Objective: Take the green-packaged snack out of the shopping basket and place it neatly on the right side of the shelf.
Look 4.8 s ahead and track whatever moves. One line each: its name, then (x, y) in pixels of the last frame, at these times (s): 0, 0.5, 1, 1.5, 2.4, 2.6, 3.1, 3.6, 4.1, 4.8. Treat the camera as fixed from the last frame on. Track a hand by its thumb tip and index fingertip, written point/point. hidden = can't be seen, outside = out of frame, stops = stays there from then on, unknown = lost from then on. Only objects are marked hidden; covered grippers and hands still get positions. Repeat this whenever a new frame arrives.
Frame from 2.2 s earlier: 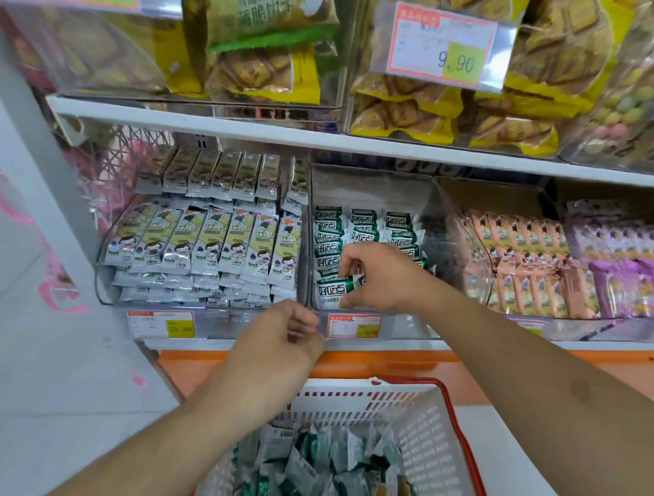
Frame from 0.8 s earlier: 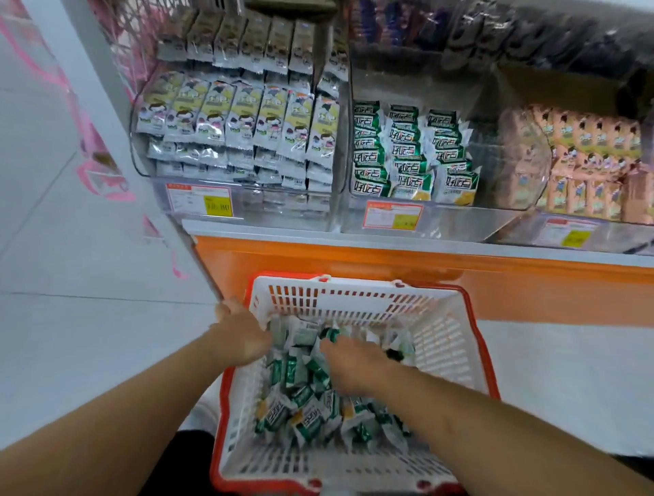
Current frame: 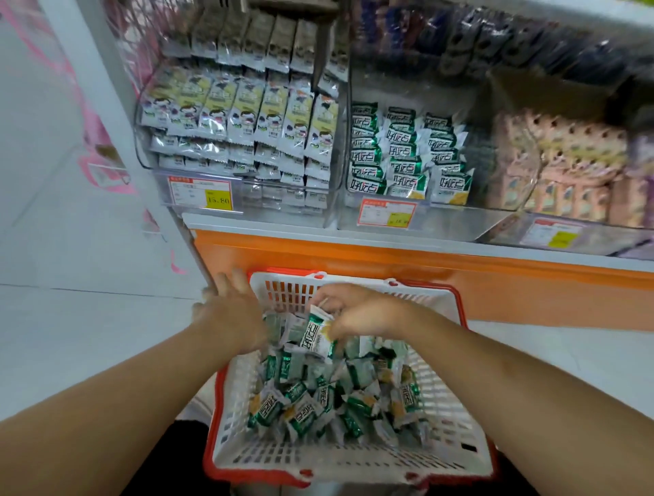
green and white snack packet: (319, 332) (415, 216) (434, 170) (405, 188) (409, 193) stops
green and white snack packet: hidden hidden hidden hidden hidden hidden (360, 387) (394, 302) (481, 168) (464, 198)
left hand: (262, 326)/(231, 273) (407, 227)/(392, 226) (382, 210)/(393, 181) (377, 215)/(392, 187) (310, 254)/(300, 273) (278, 302)/(244, 284) (277, 336)/(230, 295) (401, 276)/(381, 275) (490, 164)/(469, 149) (462, 206)/(453, 181)
right hand: (331, 336)/(312, 308) (411, 233)/(424, 187) (425, 185)/(438, 160) (400, 206)/(413, 177) (378, 260)/(391, 252) (366, 348)/(358, 342) (354, 402)/(367, 393) (392, 312)/(389, 281) (553, 158)/(548, 106) (549, 142)/(533, 124)

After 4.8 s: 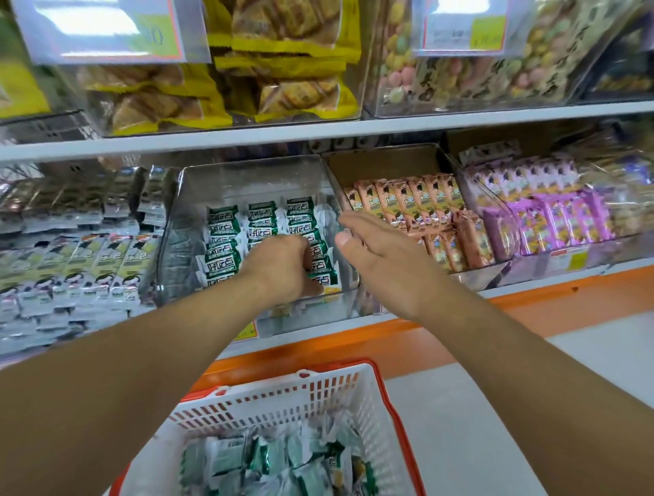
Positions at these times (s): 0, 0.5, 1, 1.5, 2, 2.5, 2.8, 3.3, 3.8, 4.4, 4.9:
green and white snack packet: hidden hidden outside outside (203, 464) (195, 279) (197, 305) (196, 310) (205, 307) stops
green and white snack packet: hidden hidden hidden hidden hidden hidden hidden hidden hidden outside (244, 464)
left hand: (322, 290)/(306, 268) (305, 300)/(289, 291) (179, 471)/(130, 428) (191, 472)/(129, 431) (198, 443)/(200, 432) (155, 355)/(161, 329) (161, 353)/(162, 339) (158, 358)/(158, 344) (145, 459)/(131, 434) outside/(124, 473) outside
right hand: (341, 232)/(338, 210) (326, 263)/(332, 239) (336, 492)/(340, 475) outside/(344, 473) (210, 471)/(214, 417) (210, 292)/(212, 263) (215, 310)/(211, 293) (202, 309)/(209, 297) (256, 469)/(255, 461) outside (241, 472)/(235, 442)

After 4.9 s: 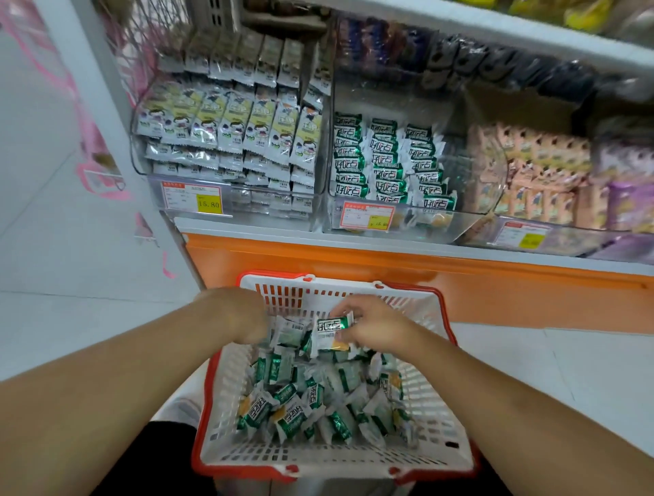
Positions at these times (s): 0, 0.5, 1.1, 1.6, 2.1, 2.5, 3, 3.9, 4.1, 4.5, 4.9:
green and white snack packet: (331, 333) (393, 216) (393, 204) (392, 200) (397, 205) stops
green and white snack packet: hidden hidden hidden hidden hidden (355, 407) (366, 350) (447, 178) (449, 176) (434, 219) (440, 218)
left hand: (255, 323)/(247, 330) (406, 227)/(387, 214) (347, 215)/(352, 191) (350, 213)/(354, 192) (299, 287)/(287, 285) (255, 336)/(215, 303) (246, 333)/(216, 310) (482, 163)/(472, 149) (472, 156)/(470, 146) (449, 207)/(447, 199) (457, 206)/(451, 198)
right hand: (335, 336)/(329, 314) (388, 226)/(400, 201) (395, 212)/(397, 194) (394, 208)/(400, 192) (361, 281)/(367, 281) (352, 432)/(367, 415) (369, 350)/(358, 334) (462, 191)/(465, 157) (487, 166)/(482, 132) (499, 163)/(495, 137) (499, 165)/(494, 144)

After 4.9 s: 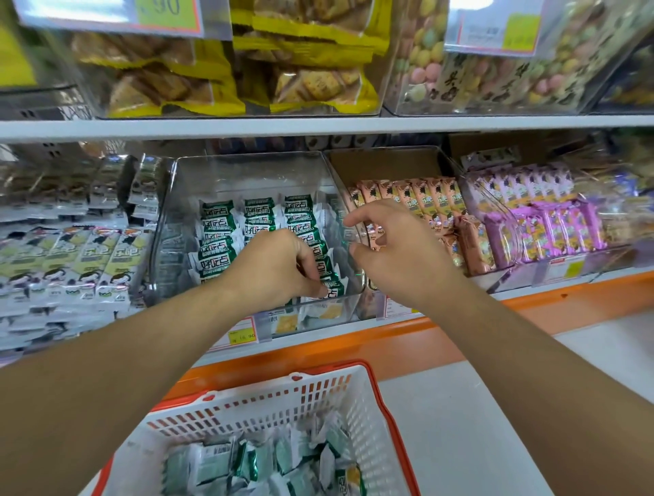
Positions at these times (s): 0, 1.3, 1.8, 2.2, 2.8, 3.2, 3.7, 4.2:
green and white snack packet: hidden hidden hidden outside outside (194, 425) (216, 357) (212, 242)
left hand: (330, 291)/(321, 285) (329, 289)/(314, 287) (191, 463)/(187, 470) outside/(117, 451) outside/(134, 481) (179, 457)/(186, 443) (188, 350)/(194, 325) (161, 353)/(182, 314)
right hand: (355, 242)/(344, 220) (350, 249)/(344, 226) (311, 454)/(307, 451) outside outside/(267, 483) (207, 427)/(241, 395) (222, 364)/(229, 339) (218, 246)/(223, 229)

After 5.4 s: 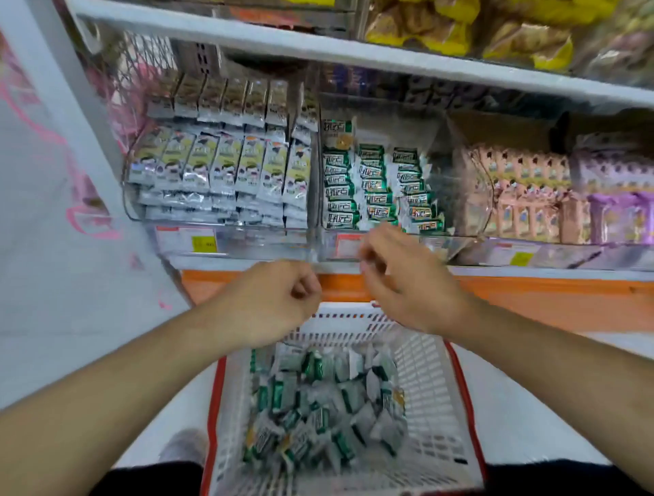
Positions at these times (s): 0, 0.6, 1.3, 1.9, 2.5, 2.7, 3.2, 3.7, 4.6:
green and white snack packet: hidden (316, 431) (341, 337) (395, 168) (368, 137) (370, 136) (373, 145) stops
left hand: (318, 294)/(318, 293) (274, 383)/(233, 325) (349, 324)/(324, 326) (350, 233)/(357, 200) (354, 216)/(363, 194) (353, 229)/(363, 200) (323, 295)/(322, 292) (259, 368)/(215, 333) (263, 376)/(219, 338)
right hand: (365, 262)/(365, 262) (311, 443)/(313, 420) (341, 344)/(325, 300) (398, 172)/(403, 153) (377, 139)/(372, 122) (374, 141)/(380, 122) (368, 257)/(371, 250) (359, 390)/(348, 360) (370, 391)/(351, 352)

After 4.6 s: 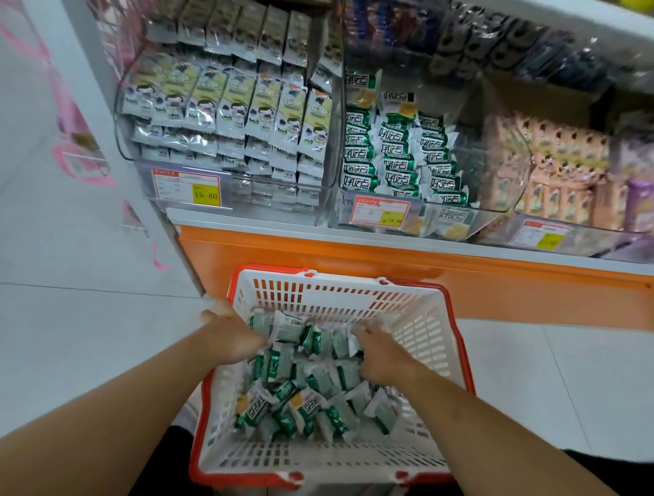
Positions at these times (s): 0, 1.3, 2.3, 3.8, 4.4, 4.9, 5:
green and white snack packet: (357, 343) (392, 287) (451, 102) (440, 106) stops
left hand: (262, 342)/(218, 301) (386, 267)/(378, 267) (456, 96)/(448, 88) (407, 99)/(413, 61) (424, 237)/(425, 231) (252, 322)/(212, 295) (254, 323)/(219, 297)
right hand: (370, 365)/(353, 326) (406, 296)/(391, 264) (486, 170)/(530, 109) (477, 178)/(518, 116) (463, 214)/(467, 191) (320, 350)/(324, 314) (310, 348)/(323, 316)

